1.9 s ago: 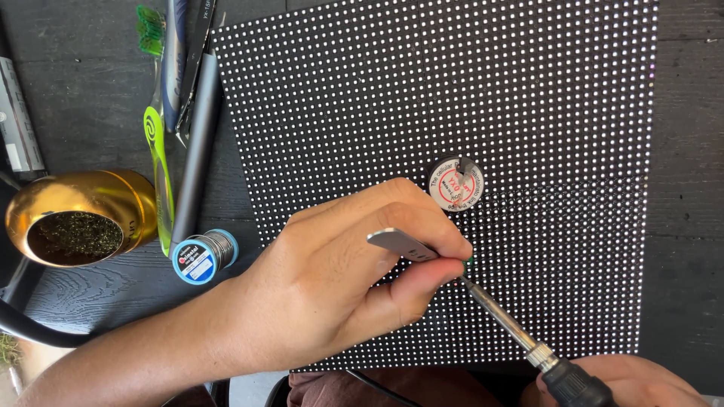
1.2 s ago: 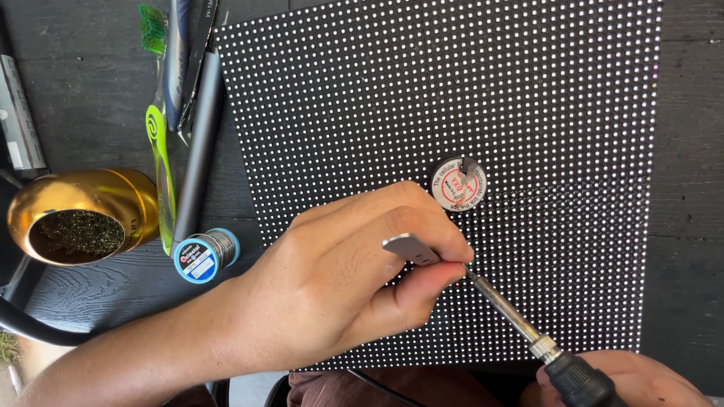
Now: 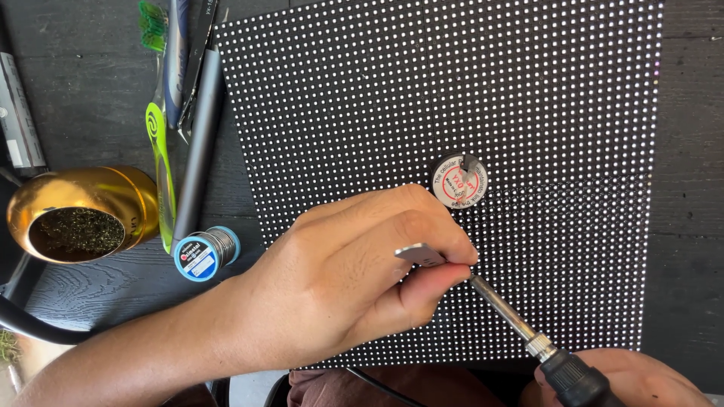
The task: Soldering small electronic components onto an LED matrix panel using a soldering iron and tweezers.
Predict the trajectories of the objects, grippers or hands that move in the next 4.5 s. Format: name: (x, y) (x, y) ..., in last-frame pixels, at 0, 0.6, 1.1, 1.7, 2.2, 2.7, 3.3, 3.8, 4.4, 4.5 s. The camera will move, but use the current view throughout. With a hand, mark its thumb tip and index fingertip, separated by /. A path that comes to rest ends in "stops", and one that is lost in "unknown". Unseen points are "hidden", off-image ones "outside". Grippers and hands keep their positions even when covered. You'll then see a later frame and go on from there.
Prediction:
soldering iron with black handle: (568, 373) (570, 373) (570, 379) (569, 378) (568, 378) (568, 380) (583, 351) outside outside outside
silver curved tweezers with holes: (430, 260) (431, 259) (427, 260) (428, 261) (429, 262) (423, 267) (358, 44) (336, 87) (352, 115) (352, 115)
left hand: (465, 269)/(461, 253) (459, 269)/(455, 253) (460, 270)/(449, 255) (457, 272)/(453, 256) (456, 276)/(451, 262) (445, 282)/(447, 266) unknown
right hand: (559, 358)/(567, 363) (571, 386)/(542, 369) (565, 378)/(554, 377) (564, 386)/(540, 372) (566, 388)/(544, 373) (476, 338)/(476, 325) (626, 387)/(561, 354) unknown

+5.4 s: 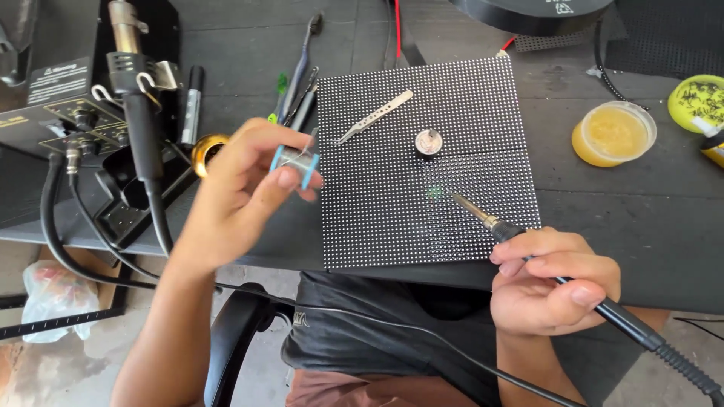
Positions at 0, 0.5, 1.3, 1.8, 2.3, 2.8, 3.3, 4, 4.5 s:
soldering iron with black handle: (518, 240) (515, 217) (508, 279) (495, 239) (493, 245) (493, 250) (497, 273) stops
blue spool of solder wire: (294, 166) (395, 161) (386, 194) (389, 192) hidden hidden hidden hidden hidden
left hand: (290, 173)/(306, 146) (426, 102)/(432, 130) (429, 130)/(436, 128) (422, 142)/(432, 142) stops
right hand: (593, 284)/(543, 262) (591, 272)/(545, 249) (492, 303)/(516, 311) (492, 265)/(483, 257) (490, 273)/(480, 258) (492, 281)/(479, 263) (508, 298)/(492, 281) (511, 295)/(493, 283) (513, 294)/(494, 282)

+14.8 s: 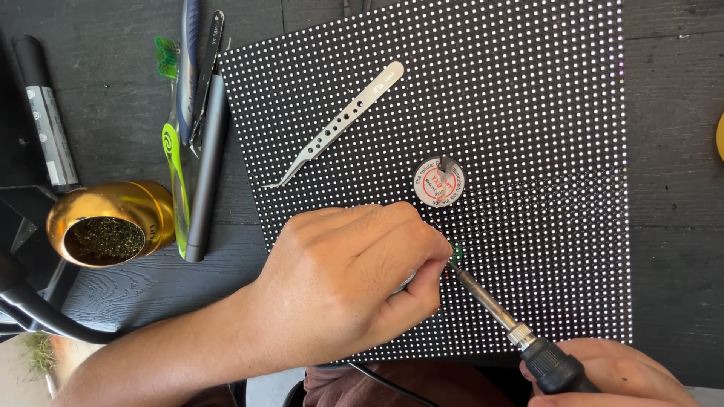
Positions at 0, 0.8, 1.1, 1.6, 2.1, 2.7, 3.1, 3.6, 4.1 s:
soldering iron with black handle: (552, 365) (553, 366) (552, 367) (553, 365) (554, 366) (554, 367) (555, 368) (554, 371) (561, 377)
right hand: (566, 406)/(533, 372) (569, 406)/(536, 375) outside/(535, 377) outside/(539, 375) outside/(538, 371) outside/(540, 376) (565, 402)/(535, 377) (557, 396)/(534, 389) (553, 387)/outside

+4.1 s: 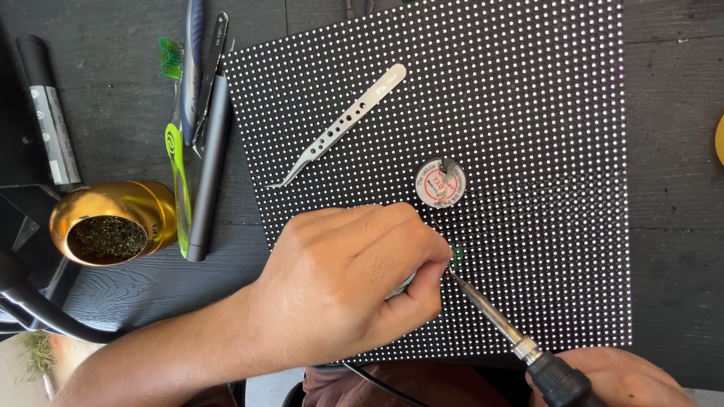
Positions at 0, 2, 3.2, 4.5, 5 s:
soldering iron with black handle: (557, 379) outside hidden outside outside
silver curved tweezers with holes: (340, 125) (340, 125) (340, 125) (339, 134) (306, 210)
blue spool of solder wire: (400, 285) hidden hidden (123, 119) (123, 119)
left hand: (423, 250)/(431, 262) (80, 351)/(51, 256) outside (305, 214)/(270, 229) outside/(307, 391)
right hand: (549, 388)/outside outside unknown

